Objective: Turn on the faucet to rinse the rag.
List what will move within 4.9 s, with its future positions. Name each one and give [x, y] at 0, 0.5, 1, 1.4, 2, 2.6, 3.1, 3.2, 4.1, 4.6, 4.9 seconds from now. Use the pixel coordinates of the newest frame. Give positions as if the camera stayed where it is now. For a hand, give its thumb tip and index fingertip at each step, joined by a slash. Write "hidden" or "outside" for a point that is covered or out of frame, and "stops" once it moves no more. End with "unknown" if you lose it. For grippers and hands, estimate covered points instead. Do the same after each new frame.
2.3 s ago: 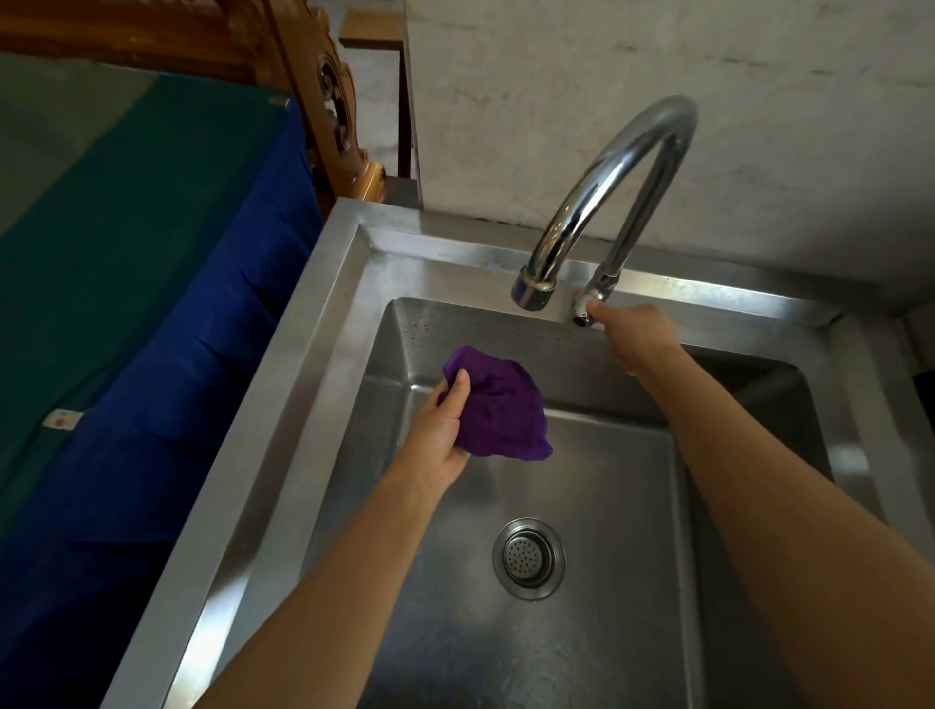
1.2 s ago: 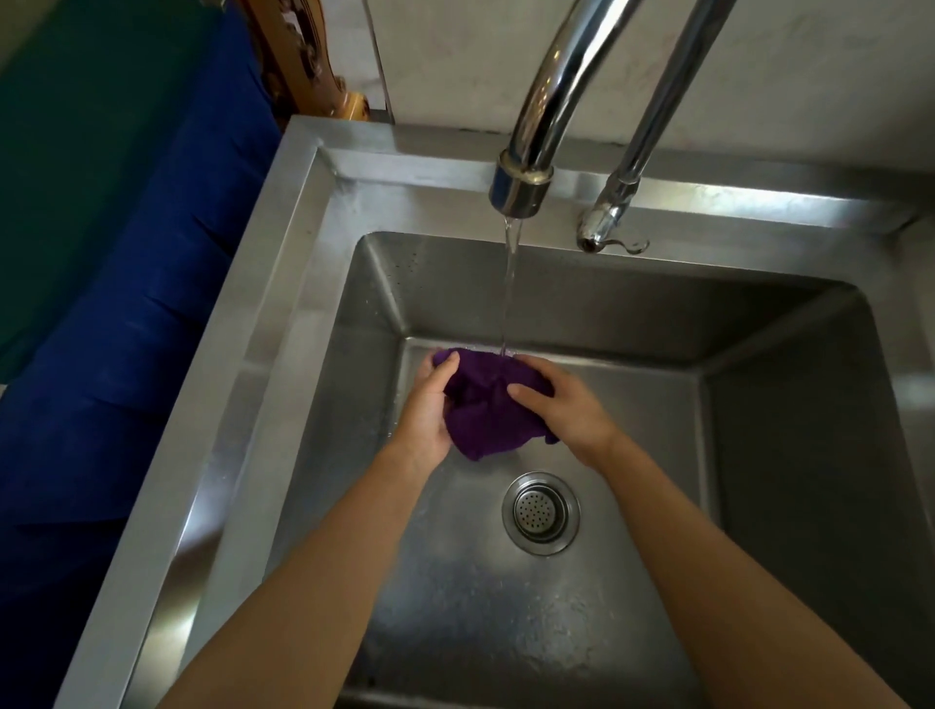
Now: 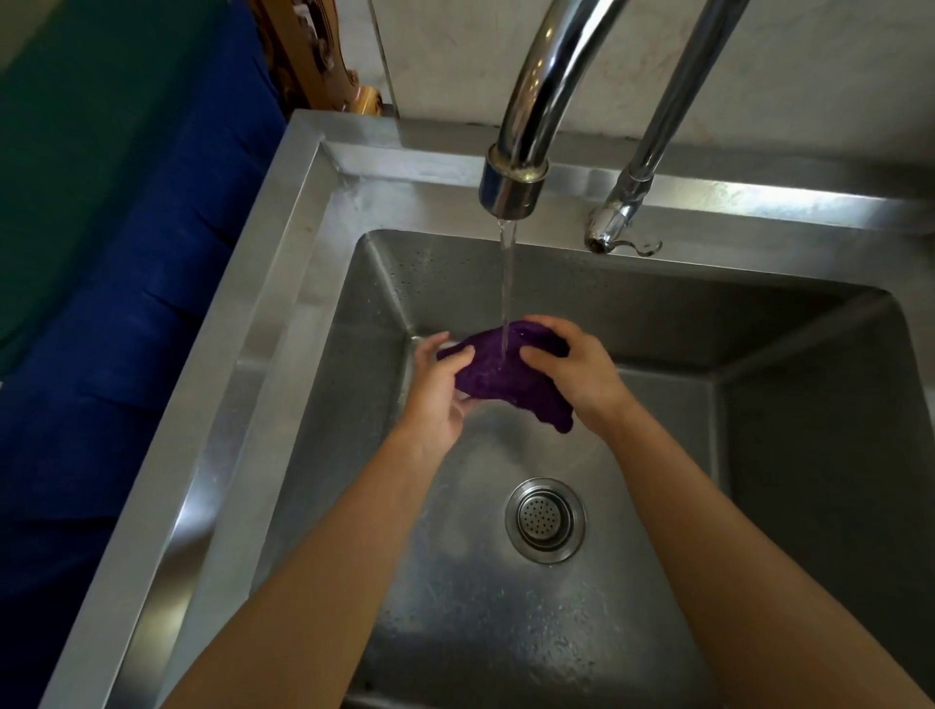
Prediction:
purple rag: [507, 373] [505, 370] [485, 380] [510, 381] [495, 388] [495, 372] [496, 376] [494, 368] [500, 392] [487, 383] [509, 381]
left hand: [477, 348]/[466, 334] [492, 350]/[491, 336] [496, 340]/[512, 355] [492, 328]/[515, 353] [500, 338]/[521, 364] [482, 324]/[501, 355] [472, 346]/[472, 347] [473, 350]/[465, 339] [476, 325]/[504, 361] [474, 331]/[484, 347] [507, 339]/[506, 349]
right hand: [521, 353]/[520, 321] [502, 326]/[497, 338] [469, 328]/[494, 335] [518, 313]/[522, 348] [489, 304]/[501, 326] [501, 318]/[502, 353] [511, 332]/[504, 370] [512, 341]/[507, 346] [500, 304]/[512, 330] [487, 388]/[473, 356] [512, 326]/[507, 339]

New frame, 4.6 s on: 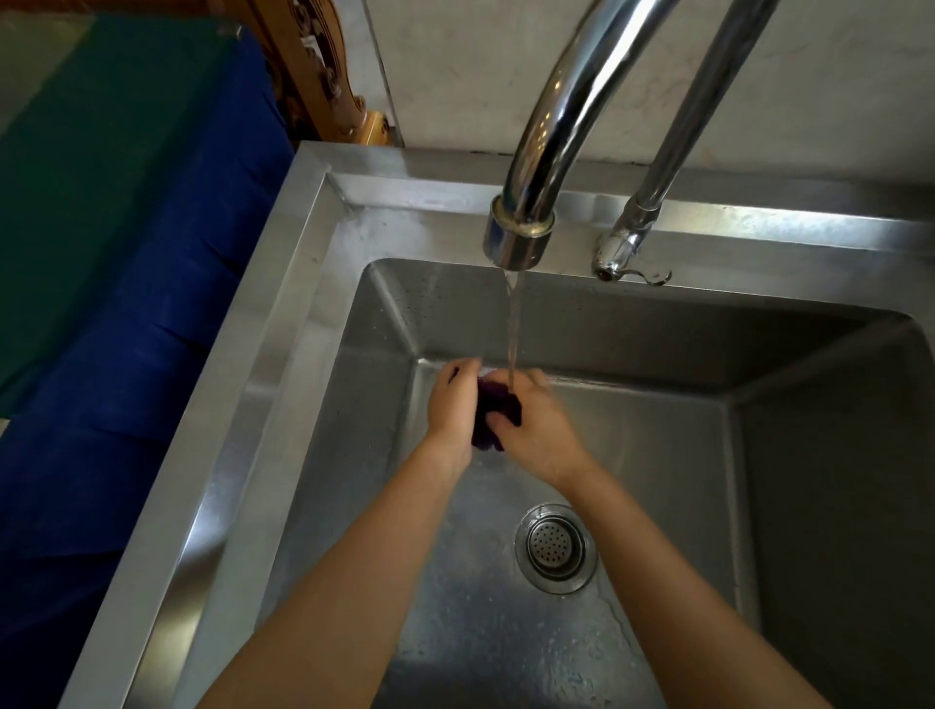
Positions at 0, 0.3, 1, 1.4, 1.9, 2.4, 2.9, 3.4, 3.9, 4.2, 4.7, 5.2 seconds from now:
purple rag: [494, 411] [517, 409] [505, 421] [522, 432] [515, 421] [509, 410] [505, 415] [514, 427] [511, 413] [522, 412] [520, 398] [518, 402]
chrome faucet handle: [650, 279] [650, 279] [650, 279] [650, 279] [650, 279] [650, 279] [650, 279] [650, 279] [650, 279] [650, 279] [646, 268] [631, 273]
left hand: [480, 357]/[490, 374] [514, 365]/[513, 375] [499, 374]/[522, 402] [494, 382]/[507, 403] [492, 389]/[514, 398] [488, 380]/[494, 386] [491, 365]/[508, 390] [495, 365]/[505, 407] [529, 356]/[537, 375] [527, 376]/[542, 394] [520, 358]/[526, 373] [520, 361]/[523, 376]
right hand: [494, 417]/[479, 384] [519, 354]/[514, 366] [522, 357]/[519, 382] [530, 375]/[510, 412] [501, 354]/[506, 368] [520, 383]/[517, 391] [491, 396]/[511, 396] [513, 396]/[502, 415] [522, 373]/[507, 373] [616, 326]/[577, 336] [650, 256]/[603, 285] [659, 261]/[621, 285]

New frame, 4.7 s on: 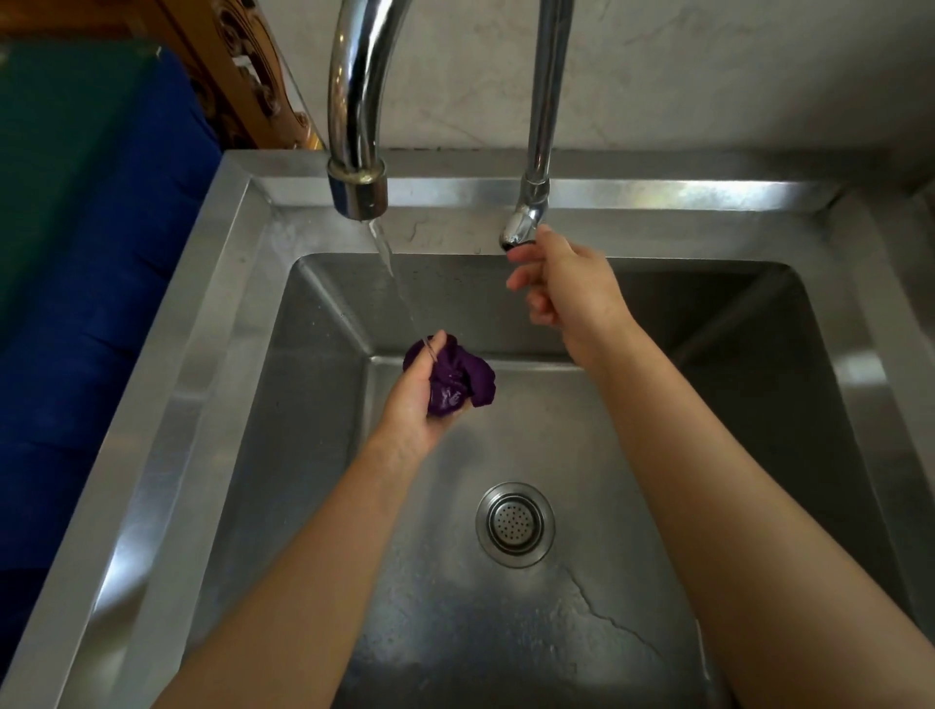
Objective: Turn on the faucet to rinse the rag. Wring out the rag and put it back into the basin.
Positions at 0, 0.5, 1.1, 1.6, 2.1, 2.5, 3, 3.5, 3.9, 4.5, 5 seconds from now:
purple rag: [454, 376] [453, 380] [462, 385] [518, 423] [546, 421] [569, 419] [569, 412] [561, 414] [570, 420] [579, 383] [580, 383]
left hand: [451, 337]/[458, 352] [450, 340]/[457, 356] [454, 345]/[467, 360] [500, 357]/[528, 397] [553, 378]/[560, 399] [558, 392]/[570, 418] [532, 356]/[565, 403] [532, 367]/[545, 395] [563, 385]/[583, 400] [572, 314]/[568, 362] [564, 363]/[572, 396]
right hand: [542, 226]/[507, 258] [555, 232]/[525, 257] [555, 250]/[511, 274] [523, 368]/[530, 388] [572, 354]/[574, 381] [552, 410]/[549, 378] [589, 360]/[570, 392] [580, 368]/[585, 361] [579, 371]/[581, 386] [606, 329]/[585, 353] [559, 402]/[556, 348]

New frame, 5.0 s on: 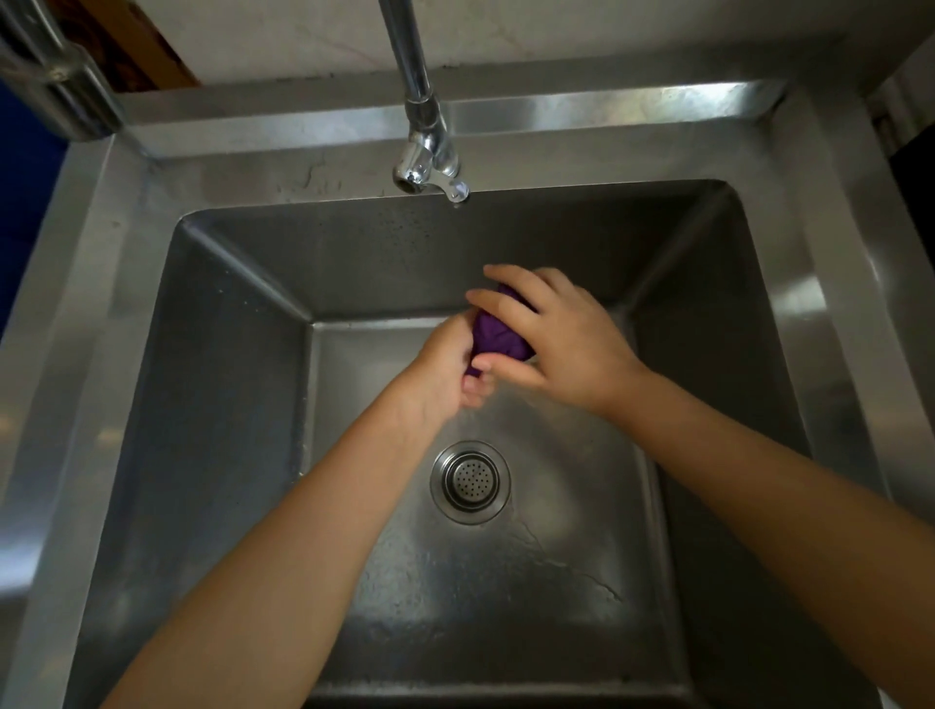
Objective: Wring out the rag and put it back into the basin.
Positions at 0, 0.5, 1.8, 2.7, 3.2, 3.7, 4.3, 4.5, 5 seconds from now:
purple rag: [500, 332] [498, 341] [549, 429] [933, 622] hidden hidden hidden hidden hidden
left hand: [488, 311]/[492, 347] [460, 297]/[491, 340] [528, 362]/[527, 417] unknown
right hand: [469, 354]/[472, 295] [508, 298]/[504, 324] [556, 374]/[545, 424] outside/[826, 516] unknown

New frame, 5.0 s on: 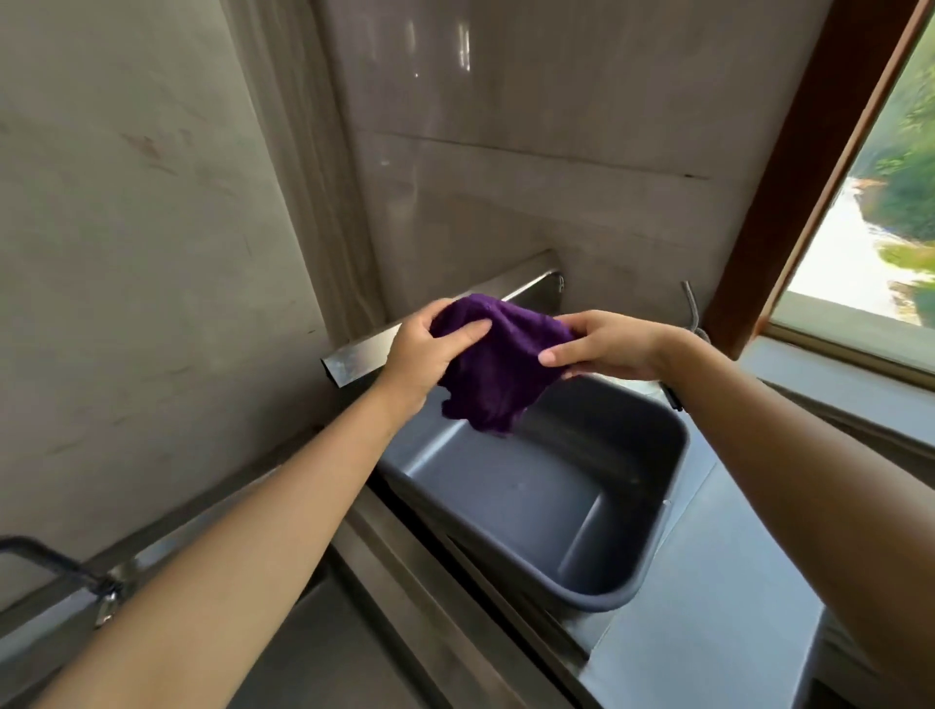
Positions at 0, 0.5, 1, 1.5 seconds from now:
purple rag: [497, 361] [516, 421] [478, 468] [482, 479]
left hand: [489, 323]/[484, 309] [486, 398]/[488, 403] [444, 442]/[438, 439] [473, 486]/[475, 467]
right hand: [536, 368]/[519, 352] [536, 365]/[542, 366] [505, 427]/[518, 403] [506, 499]/[497, 453]

